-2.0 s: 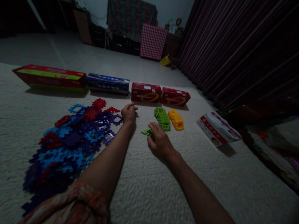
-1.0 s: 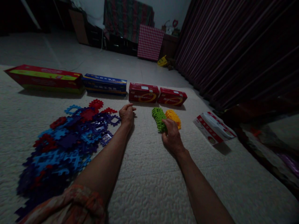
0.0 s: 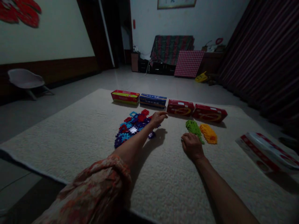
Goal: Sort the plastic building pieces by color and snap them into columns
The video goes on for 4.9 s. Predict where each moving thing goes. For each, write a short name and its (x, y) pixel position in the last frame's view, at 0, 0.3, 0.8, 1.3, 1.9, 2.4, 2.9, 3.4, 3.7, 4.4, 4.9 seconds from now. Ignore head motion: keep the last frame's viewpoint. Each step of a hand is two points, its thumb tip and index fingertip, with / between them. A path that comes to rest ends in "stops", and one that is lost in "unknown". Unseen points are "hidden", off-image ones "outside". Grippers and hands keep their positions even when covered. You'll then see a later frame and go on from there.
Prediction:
pile of blue, purple and red pieces: (133, 128) (133, 128) (132, 133) (134, 130) (139, 126) (141, 130) (138, 130) (139, 128) (139, 126) (141, 124) (141, 124)
left hand: (164, 117)/(167, 114) (134, 118)/(137, 116) (120, 133)/(122, 127) (127, 134)/(130, 131) (141, 119)/(144, 117) (140, 114)/(143, 114) (129, 129)/(131, 126) (136, 133)/(138, 130) (135, 132)/(139, 130) (143, 116)/(147, 115) (144, 121)/(147, 120)
right hand: (184, 140)/(181, 139) (173, 140)/(170, 137) (122, 159)/(130, 139) (127, 154)/(127, 138) (141, 134)/(142, 123) (147, 129)/(149, 119) (142, 141)/(147, 128) (136, 153)/(137, 134) (137, 149)/(136, 134) (147, 125)/(153, 113) (151, 128)/(157, 120)

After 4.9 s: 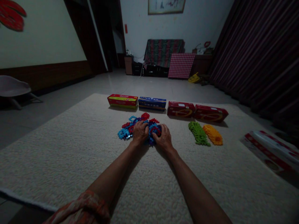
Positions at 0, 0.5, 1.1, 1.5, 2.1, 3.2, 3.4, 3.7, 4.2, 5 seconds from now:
pile of blue, purple and red pieces: (143, 129) (145, 129) (146, 129) (143, 128) (141, 124) (151, 124) stops
red square frame piece: hidden (158, 133) (158, 133) (160, 135) (161, 131) (179, 128) (181, 127) (181, 126) (178, 125) (180, 125)
left hand: (146, 126)/(149, 124) (147, 121)/(149, 121) (149, 128)/(150, 125) (153, 134)/(154, 128) (154, 134)/(153, 126) (167, 142)/(170, 142) (172, 145)/(174, 146) (171, 139)/(173, 138) (170, 137)/(171, 136) (148, 116)/(150, 114)
right hand: (153, 133)/(159, 124) (158, 131)/(161, 123) (164, 133)/(163, 128) (160, 140)/(159, 131) (161, 137)/(161, 129) (179, 132)/(178, 126) (180, 131)/(179, 125) (181, 130)/(179, 124) (180, 129)/(175, 121) (170, 126)/(166, 121)

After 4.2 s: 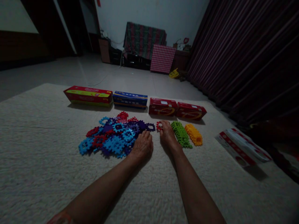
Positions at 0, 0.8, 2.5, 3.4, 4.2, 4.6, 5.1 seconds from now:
bunch of red building pieces: (122, 116) (123, 116) (121, 107) (123, 118) (153, 149) stops
red toothed building piece: hidden (133, 120) (133, 120) (133, 120) (133, 120) (135, 119) (139, 113)
left hand: (151, 141)/(152, 140) (124, 117)/(127, 114) (121, 112)/(120, 97) (121, 114)/(120, 100) (148, 130)/(150, 122) (133, 120)/(132, 119) (138, 116)/(136, 117)
right hand: (162, 130)/(157, 122) (151, 129)/(147, 123) (151, 133)/(148, 128) (158, 139)/(154, 134) (170, 134)/(165, 131) (167, 134)/(163, 131) (168, 134)/(163, 131)

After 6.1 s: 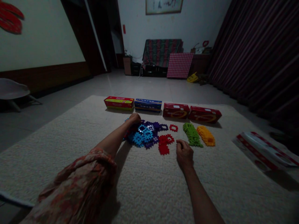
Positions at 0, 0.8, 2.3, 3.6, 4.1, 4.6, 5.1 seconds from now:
red toothed building piece: hidden hidden (126, 134) (124, 125) (162, 138) hidden hidden
right hand: (179, 144)/(176, 141) (178, 143)/(175, 141) (180, 143)/(177, 140) (180, 144)/(178, 141) (181, 144)/(178, 141) (176, 143)/(173, 139) (137, 134)/(135, 134)

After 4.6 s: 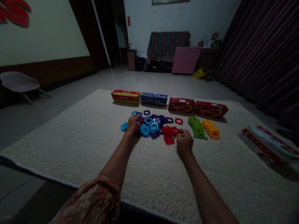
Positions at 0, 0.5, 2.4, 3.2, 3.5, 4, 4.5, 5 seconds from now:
red toothed building piece: (141, 121) (141, 120) (180, 135) (180, 136) hidden hidden hidden hidden
solid red square piece: hidden hidden (142, 118) (141, 116) (146, 116) (159, 126) (183, 137) (182, 137)
left hand: (138, 122)/(142, 117) (138, 122)/(140, 119) (141, 122)/(142, 118) (137, 117)/(140, 116) (143, 115)/(145, 115) (151, 121)/(154, 120) (138, 125)/(143, 122) (134, 125)/(137, 122)
right hand: (181, 134)/(178, 130) (144, 125)/(142, 125) (182, 132)/(180, 133) (183, 130)/(180, 128) (170, 122)/(168, 121) (162, 126)/(161, 123) (182, 135)/(181, 128) (142, 137)/(142, 129)

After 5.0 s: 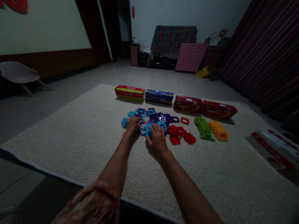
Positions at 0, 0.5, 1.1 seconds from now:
right hand: (147, 136)/(148, 128) (147, 138)/(146, 134) (147, 137)/(147, 134)

